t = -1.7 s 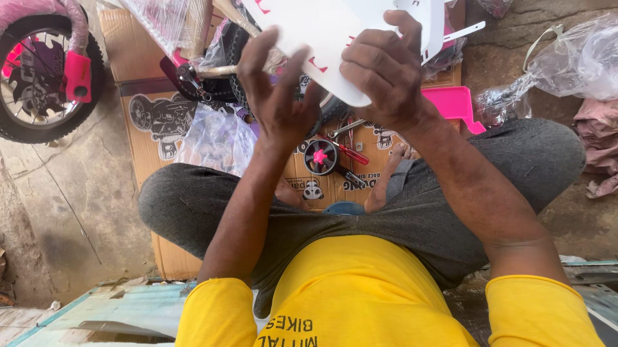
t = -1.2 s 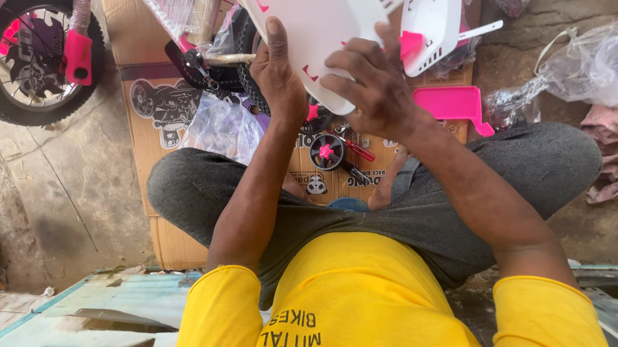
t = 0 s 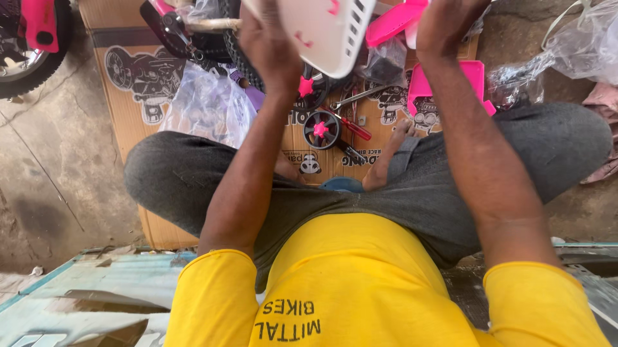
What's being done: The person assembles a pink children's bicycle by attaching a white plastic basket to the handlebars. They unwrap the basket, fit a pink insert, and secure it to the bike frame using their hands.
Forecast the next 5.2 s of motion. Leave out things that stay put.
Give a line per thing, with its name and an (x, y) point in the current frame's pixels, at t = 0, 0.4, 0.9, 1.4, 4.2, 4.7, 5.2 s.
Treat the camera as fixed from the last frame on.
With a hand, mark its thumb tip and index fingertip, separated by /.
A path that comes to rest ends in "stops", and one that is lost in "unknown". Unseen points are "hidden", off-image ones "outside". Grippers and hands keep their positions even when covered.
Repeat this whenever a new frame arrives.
white plastic basket with pink insert: (319, 29) (316, 16) outside outside (322, 0) (347, 12) outside
red-handled screwdriver: (352, 126) (362, 119) (374, 111) (359, 45) (371, 94) stops
left hand: (266, 1)/(281, 7) outside outside outside outside outside (318, 4)/outside

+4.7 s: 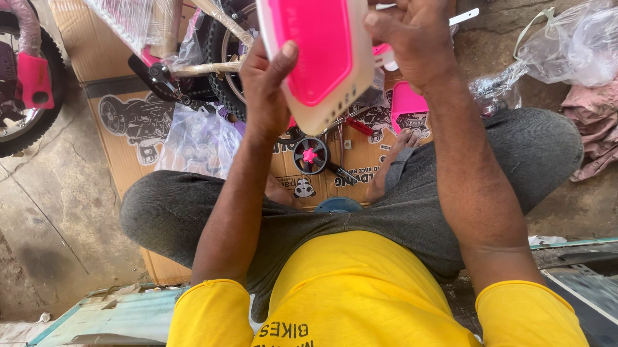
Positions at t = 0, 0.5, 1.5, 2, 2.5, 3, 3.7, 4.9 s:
white plastic basket with pink insert: (317, 56) (296, 41) (311, 49) (335, 41) (334, 38) (331, 35) (329, 36) (319, 37)
left hand: (295, 49)/(300, 37) (290, 49)/(280, 32) (284, 42)/(300, 37) (327, 73)/(319, 46) (325, 72)/(320, 49) (313, 74)/(315, 53) (309, 75)/(304, 44) (314, 52)/(284, 58)

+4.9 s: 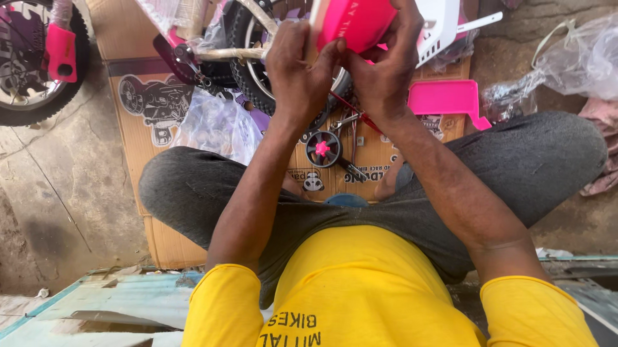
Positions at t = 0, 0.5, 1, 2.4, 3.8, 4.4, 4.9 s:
white plastic basket with pink insert: (350, 25) (340, 11) (364, 38) (348, 44) (308, 20) (323, 17) outside
left hand: (342, 40)/(312, 44) (330, 22)/(308, 4) (333, 64)/(320, 39) (326, 62)/(302, 34) outside (281, 2)/(296, 2) (275, 18)/outside
right hand: (334, 41)/outside (354, 36)/(375, 3) (396, 32)/(411, 9) (376, 44)/(397, 18) (357, 53)/(379, 34) (382, 25)/(374, 10) (374, 39)/(377, 2)

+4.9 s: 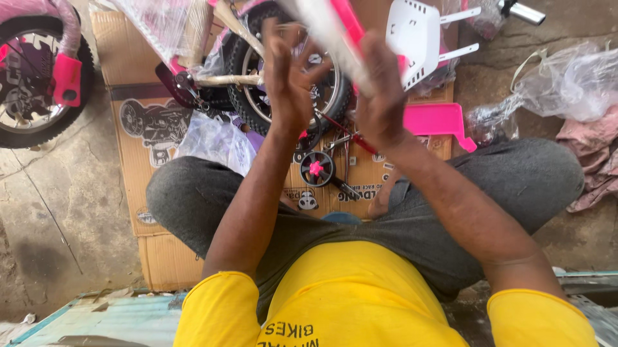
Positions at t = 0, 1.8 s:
white plastic basket with pink insert: (343, 34) (462, 36)
left hand: (270, 53)/(289, 29) (277, 41)/(283, 48)
right hand: (361, 70)/(362, 39) (513, 12)/(504, 14)

